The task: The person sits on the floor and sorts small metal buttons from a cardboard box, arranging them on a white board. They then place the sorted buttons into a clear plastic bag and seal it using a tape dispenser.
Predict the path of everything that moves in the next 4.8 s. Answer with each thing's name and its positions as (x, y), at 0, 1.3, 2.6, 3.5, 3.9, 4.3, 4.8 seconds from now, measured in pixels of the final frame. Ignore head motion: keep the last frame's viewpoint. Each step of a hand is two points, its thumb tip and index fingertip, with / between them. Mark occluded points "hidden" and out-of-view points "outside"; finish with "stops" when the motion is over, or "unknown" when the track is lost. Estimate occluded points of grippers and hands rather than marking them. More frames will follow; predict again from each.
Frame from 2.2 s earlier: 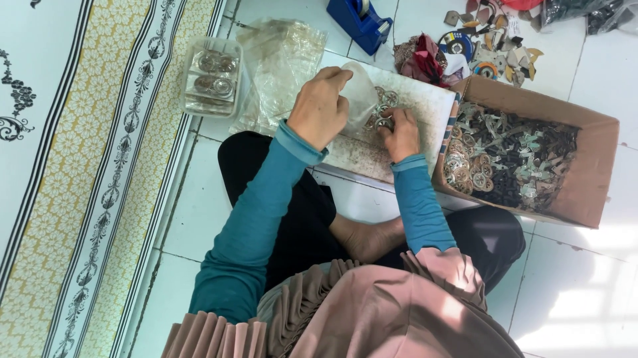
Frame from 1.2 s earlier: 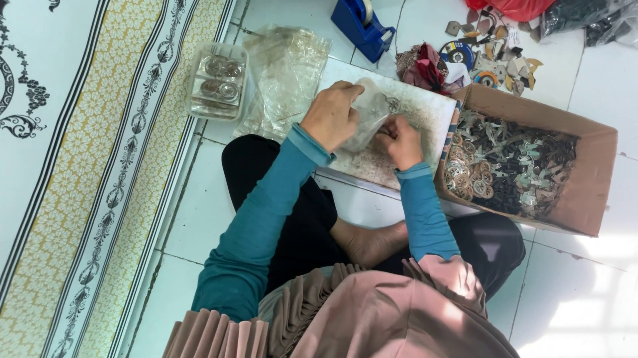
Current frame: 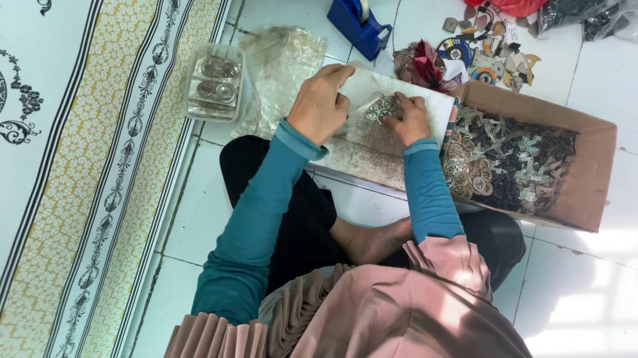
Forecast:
clear plastic bag: (361, 99) (347, 105) (364, 114) (364, 105) (344, 119) (344, 114) (362, 114)
bunch of round metal buttons: (382, 109) (370, 105) (389, 98) (405, 76) (335, 138) (328, 136) (335, 129)
left hand: (338, 95)/(352, 67) (331, 94)/(343, 65) (342, 112)/(362, 85) (348, 99)/(363, 74) (337, 94)/(349, 64) (341, 84)/(345, 66) (309, 120)/(311, 106)
right hand: (383, 118)/(397, 92) (393, 70)/(394, 60) (385, 95)/(390, 87) (396, 77)/(420, 60) (348, 98)/(350, 75) (349, 99)/(354, 100) (377, 99)/(379, 97)

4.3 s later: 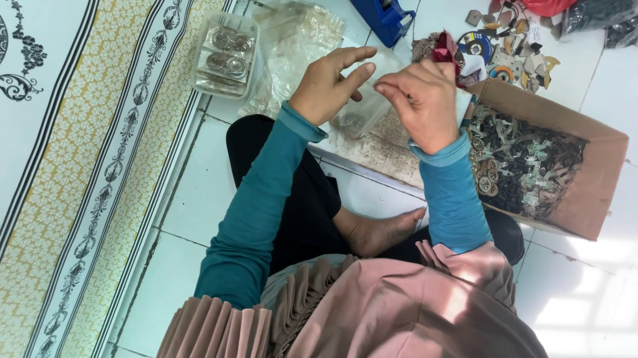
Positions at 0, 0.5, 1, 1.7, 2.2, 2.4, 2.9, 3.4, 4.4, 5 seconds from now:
clear plastic bag: (370, 99) (387, 101) (396, 112) (403, 123) (418, 154) (412, 167) (405, 170) (393, 157) (387, 146) (380, 144)
bunch of round metal buttons: (350, 121) (356, 115) (355, 133) (371, 147) (356, 150) (361, 145) (370, 134) (383, 115) (378, 112) (379, 108)
left hand: (371, 67)/(375, 49) (328, 104)/(332, 89) (325, 129)/(327, 122) (356, 151)/(362, 152) (366, 149)/(360, 149) (375, 146)/(365, 143) (379, 150)/(365, 127) (377, 115)/(377, 98) (385, 99)/(383, 86) (355, 109)/(366, 93)
right hand: (377, 84)/(381, 86) (405, 87)/(406, 86) (425, 93)/(427, 92) (400, 122)/(401, 119) (491, 155)/(487, 154) (470, 188)/(466, 186) (451, 202)/(447, 198) (414, 206)/(410, 205) (420, 169)/(425, 160) (409, 197)/(409, 174)

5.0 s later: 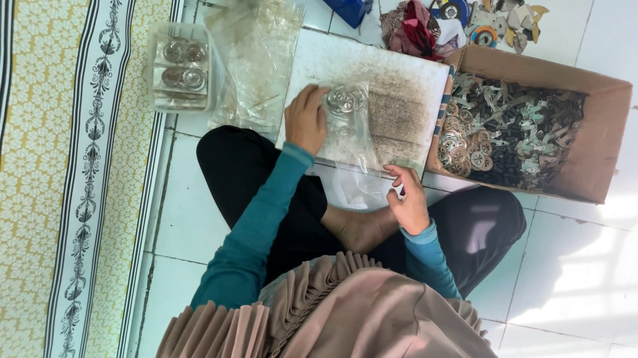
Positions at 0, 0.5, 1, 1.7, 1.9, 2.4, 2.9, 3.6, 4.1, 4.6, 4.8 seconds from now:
clear plastic bag: (353, 139) (352, 145) (386, 85) (353, 141) (353, 141) (352, 136) (348, 143) (391, 52) (354, 130) stops
bunch of round metal buttons: (346, 100) (341, 106) (359, 93) (353, 99) (354, 99) (354, 94) (353, 98) (355, 63) (355, 95) stops
left hand: (320, 106)/(328, 88) (344, 169)/(348, 174) (360, 51)/(365, 62) (332, 124)/(330, 119) (345, 112)/(345, 99) (336, 117)/(347, 109) (317, 159)/(339, 139) (359, 48)/(359, 39) (333, 145)/(346, 125) (345, 141)/(353, 113) (345, 146)/(351, 130)
right hand: (393, 190)/(388, 166) (384, 185)/(380, 171) (418, 78)/(423, 55) (362, 200)/(362, 182) (377, 134)/(373, 123) (372, 119)/(366, 99) (362, 182)/(352, 154) (428, 35)/(414, 28) (371, 163)/(364, 156) stops

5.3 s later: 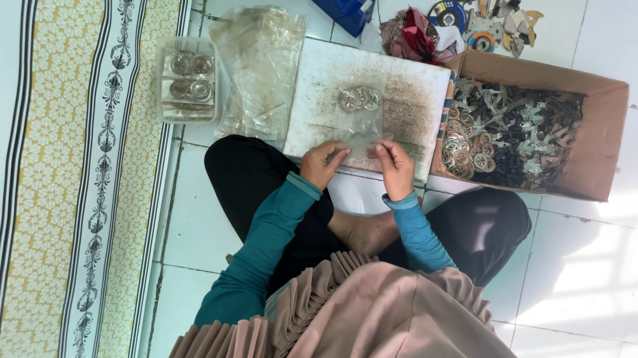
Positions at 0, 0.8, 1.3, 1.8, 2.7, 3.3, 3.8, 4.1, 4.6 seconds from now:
clear plastic bag: (359, 121) (360, 121) (362, 121) (362, 121) (362, 123) (364, 125) (361, 142) (360, 149) (362, 129)
left hand: (347, 149)/(350, 146) (369, 158)/(367, 133) (370, 163)/(366, 129) (374, 157)/(361, 122) (360, 141)/(360, 110) (359, 112)/(364, 85) (369, 131)/(384, 104) (372, 152)/(388, 132) (338, 136)/(353, 128)
right hand: (377, 145)/(372, 144) (375, 135)/(376, 123) (374, 136)/(373, 124) (373, 136)/(373, 124) (375, 130)/(382, 110) (376, 171)/(376, 156) (371, 186)/(366, 183) (371, 185)/(367, 180) (382, 134)/(377, 128)

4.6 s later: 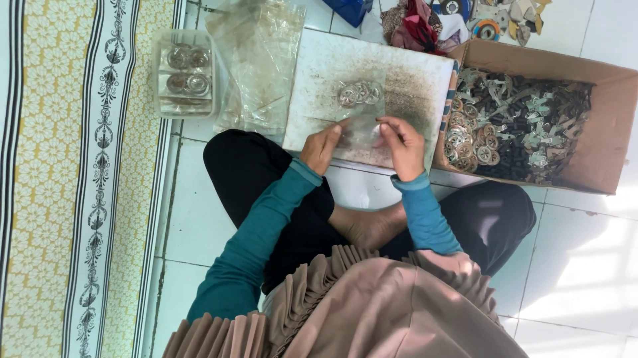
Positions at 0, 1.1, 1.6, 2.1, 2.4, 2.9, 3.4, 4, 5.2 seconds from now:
clear plastic bag: (361, 121) (360, 114) (360, 115) (360, 113) (358, 115) (361, 115) (363, 109) (361, 106) (361, 103)
left hand: (336, 129)/(352, 120) (367, 154)/(359, 120) (364, 152)/(359, 119) (359, 151)/(360, 119) (353, 146)/(356, 136) (353, 145)/(362, 130) (351, 139)/(355, 129) (340, 114)/(339, 113) (351, 123)/(353, 113)
right hand: (381, 126)/(377, 120) (375, 118)/(373, 110) (380, 123)/(378, 115) (352, 149)/(362, 119) (350, 155)/(362, 120) (360, 146)/(362, 127) (373, 137)/(373, 131) (374, 120)/(382, 110) (366, 129)/(370, 112)

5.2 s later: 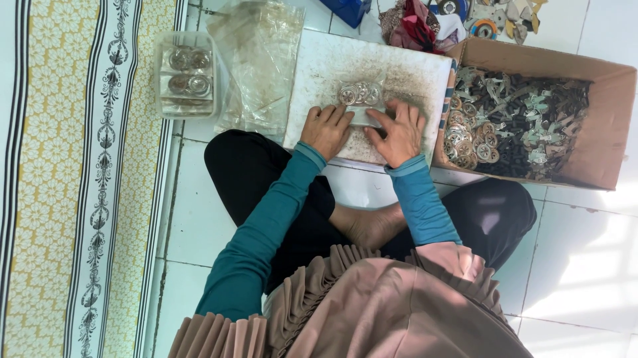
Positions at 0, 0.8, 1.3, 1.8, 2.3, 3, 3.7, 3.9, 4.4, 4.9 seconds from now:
clear plastic bag: (361, 103) (362, 97) (367, 94) (362, 88) (364, 87) stops
left hand: (350, 123)/(353, 113) (348, 91)/(342, 87) (361, 101)/(361, 82) (370, 112)/(371, 85) (368, 110)/(371, 84) (360, 107)/(368, 82) stops
right hand: (366, 129)/(370, 112) (375, 93)/(378, 94) (376, 89)/(384, 86) (375, 79)/(388, 81) (385, 64)/(389, 62) outside outside outside (368, 3)/(374, 8) (368, 2)/(371, 9)

